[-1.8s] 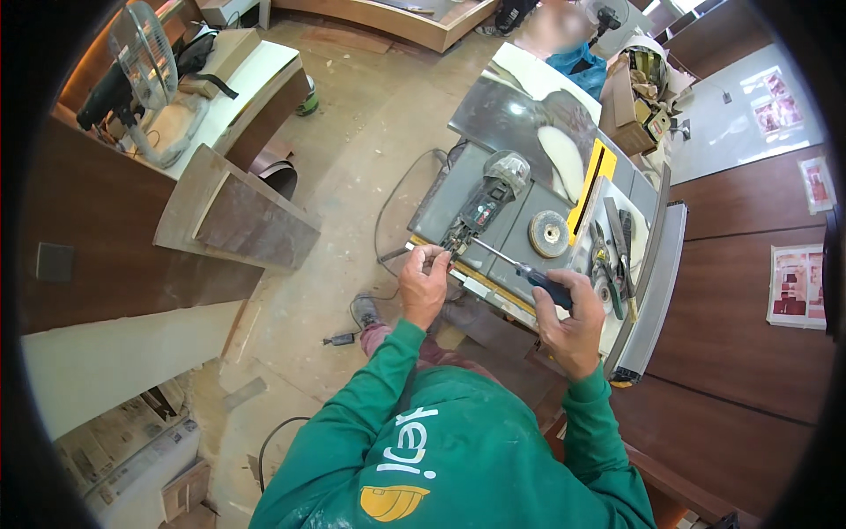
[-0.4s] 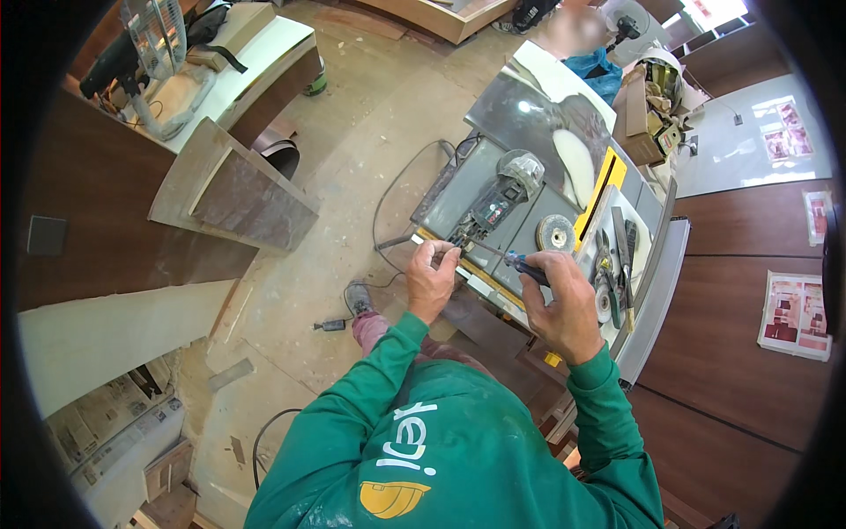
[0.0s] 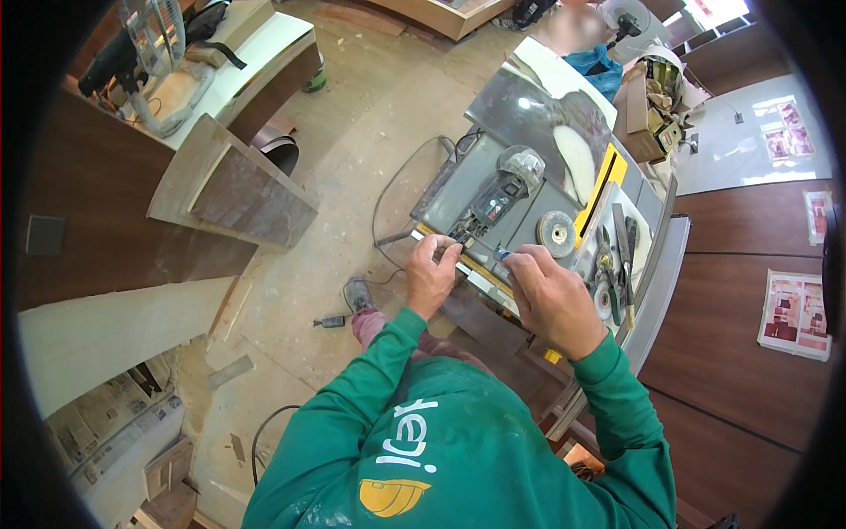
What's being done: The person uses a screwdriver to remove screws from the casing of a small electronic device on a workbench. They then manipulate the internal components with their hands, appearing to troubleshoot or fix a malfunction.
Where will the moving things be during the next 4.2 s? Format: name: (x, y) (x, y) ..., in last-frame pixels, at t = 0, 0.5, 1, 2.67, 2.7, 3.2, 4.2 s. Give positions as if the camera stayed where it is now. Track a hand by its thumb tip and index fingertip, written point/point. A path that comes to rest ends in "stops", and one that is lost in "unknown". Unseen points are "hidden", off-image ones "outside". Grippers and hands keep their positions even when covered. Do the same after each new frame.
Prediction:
blue-handled screwdriver: (508, 258) (502, 245) (493, 243) (494, 239) (494, 239) (495, 223) (490, 233)
right hand: (521, 285)/(512, 260) (529, 267)/(513, 249) (498, 260)/(505, 241) (490, 246)/(505, 228) (491, 247)/(507, 229) (508, 237)/(516, 225) (495, 241)/(502, 228)

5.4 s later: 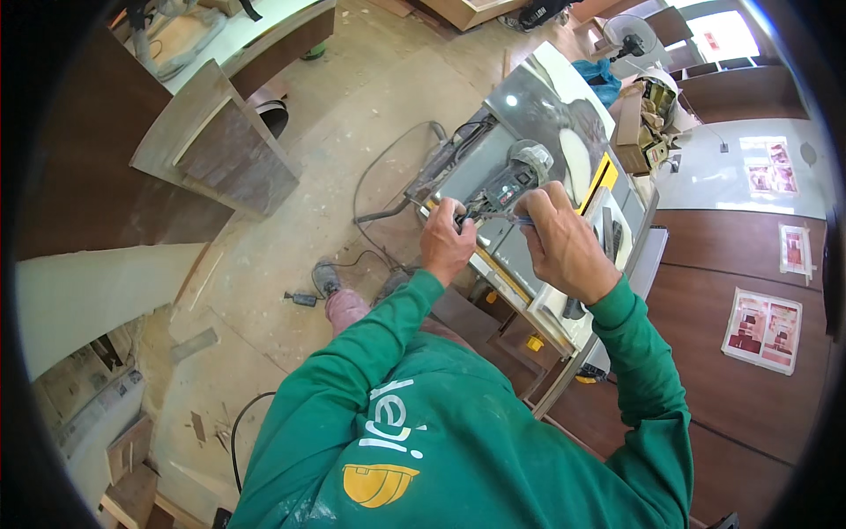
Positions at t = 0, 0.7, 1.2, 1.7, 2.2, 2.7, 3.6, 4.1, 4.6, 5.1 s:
right hand: (526, 226)/(527, 208) (524, 218)/(534, 210) (515, 232)/(531, 222) (543, 249)/(529, 220) (532, 251)/(531, 220) (530, 234)/(536, 207) (535, 237)/(541, 220) (533, 238)/(533, 220) (545, 268)/(523, 232) (535, 253)/(524, 224)

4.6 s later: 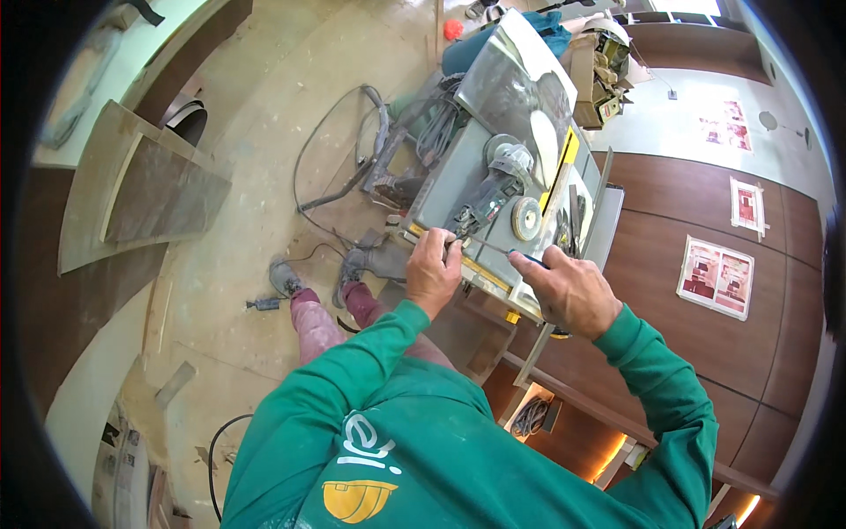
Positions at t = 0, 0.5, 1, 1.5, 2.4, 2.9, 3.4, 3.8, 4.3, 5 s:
right hand: (541, 289)/(519, 257) (532, 280)/(520, 252) (537, 279)/(511, 251) (525, 268)/(516, 250) (525, 276)/(514, 254) (531, 273)/(518, 244) (534, 280)/(510, 253) (531, 280)/(516, 252) (534, 285)/(513, 253) (522, 272)/(513, 255)

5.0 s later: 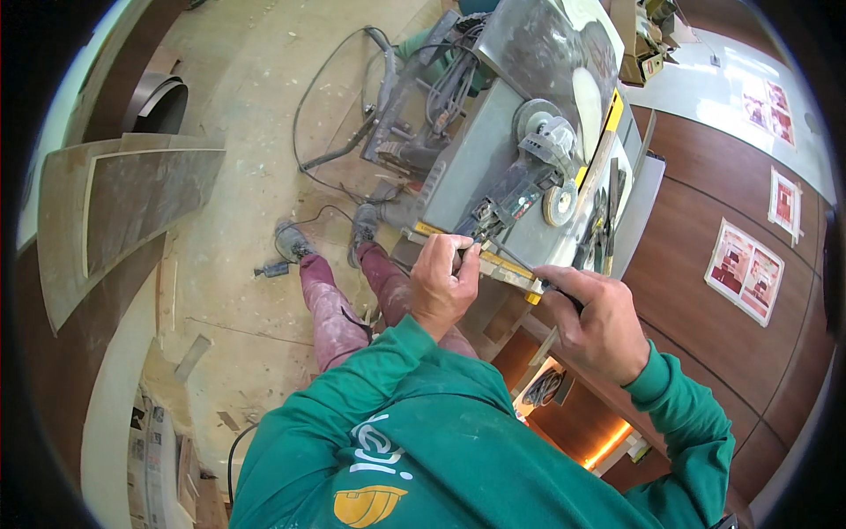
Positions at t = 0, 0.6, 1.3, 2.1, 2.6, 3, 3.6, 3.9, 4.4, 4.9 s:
blue-handled screwdriver: (547, 284) (573, 294) (589, 280) (573, 281) (555, 286) (542, 295) (549, 285) (546, 281) (543, 267) (553, 255)
opened angle grinder: (522, 184) (513, 176) (505, 169) (508, 164) (509, 164) (505, 164) (516, 173) (520, 179) stops
left hand: (473, 248)/(464, 243) (462, 229)/(454, 227) (444, 221)/(440, 214) (450, 222)/(445, 215) (449, 219)/(442, 214) (450, 252)/(434, 245) (454, 240)/(448, 224) (459, 243)/(459, 225) (465, 245)/(464, 232) (468, 236)/(463, 231)
right hand: (553, 297)/(543, 273) (582, 310)/(589, 284) (590, 285)/(614, 266) (568, 290)/(589, 276) (559, 292)/(563, 290) (555, 299)/(557, 298) (564, 290)/(558, 289) (563, 293)/(559, 288) (556, 287)/(564, 269) (560, 267)/(578, 249)

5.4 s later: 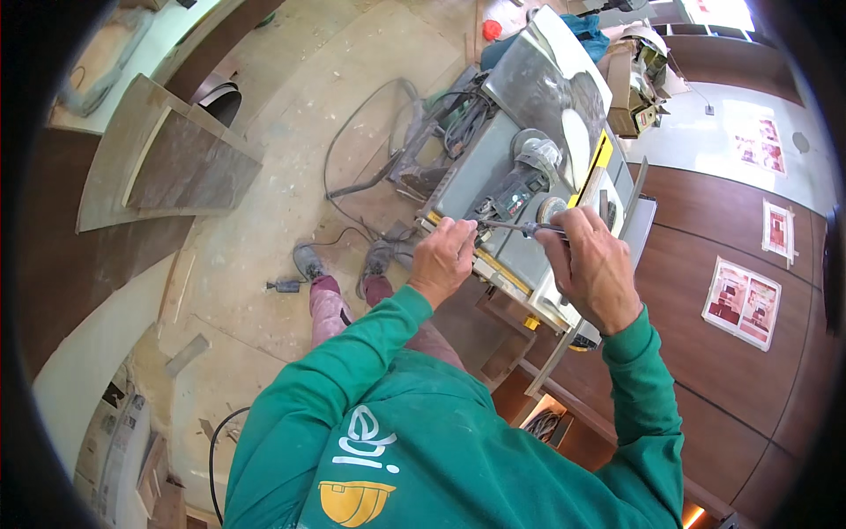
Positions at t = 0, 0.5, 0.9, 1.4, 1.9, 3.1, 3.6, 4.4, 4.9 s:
left hand: (471, 236)/(473, 227) (495, 233)/(493, 215) (492, 227)/(492, 215) (491, 230)/(495, 217) stops
right hand: (548, 241)/(560, 226) (536, 236)/(565, 226) (555, 253)/(576, 246) (559, 254)/(577, 247) (546, 255)/(580, 255) (558, 252)/(583, 246) (555, 256)/(578, 249) (559, 257)/(581, 247) (562, 262)/(574, 246)

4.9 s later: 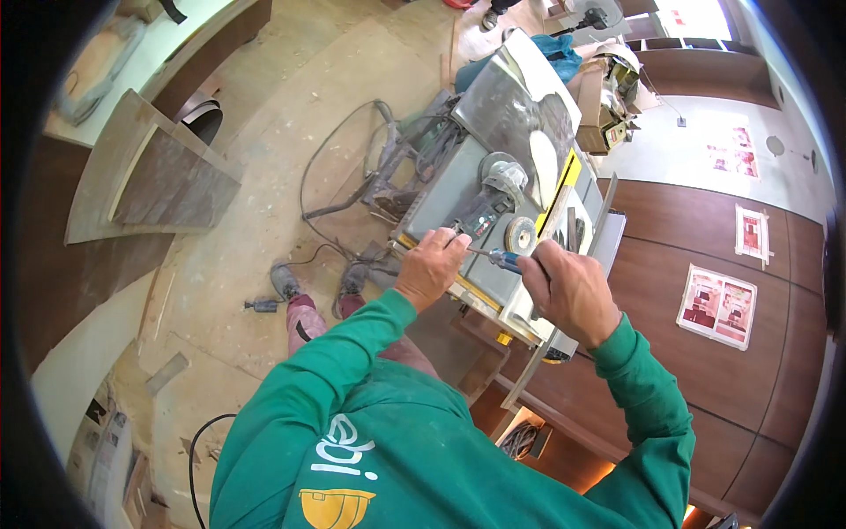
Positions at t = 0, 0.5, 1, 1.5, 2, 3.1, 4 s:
right hand: (526, 279)/(538, 263) (520, 276)/(542, 271) (521, 271)/(541, 262) (518, 276)/(540, 272) (524, 272)/(526, 254) (520, 290)/(531, 272) (523, 275)/(518, 253)

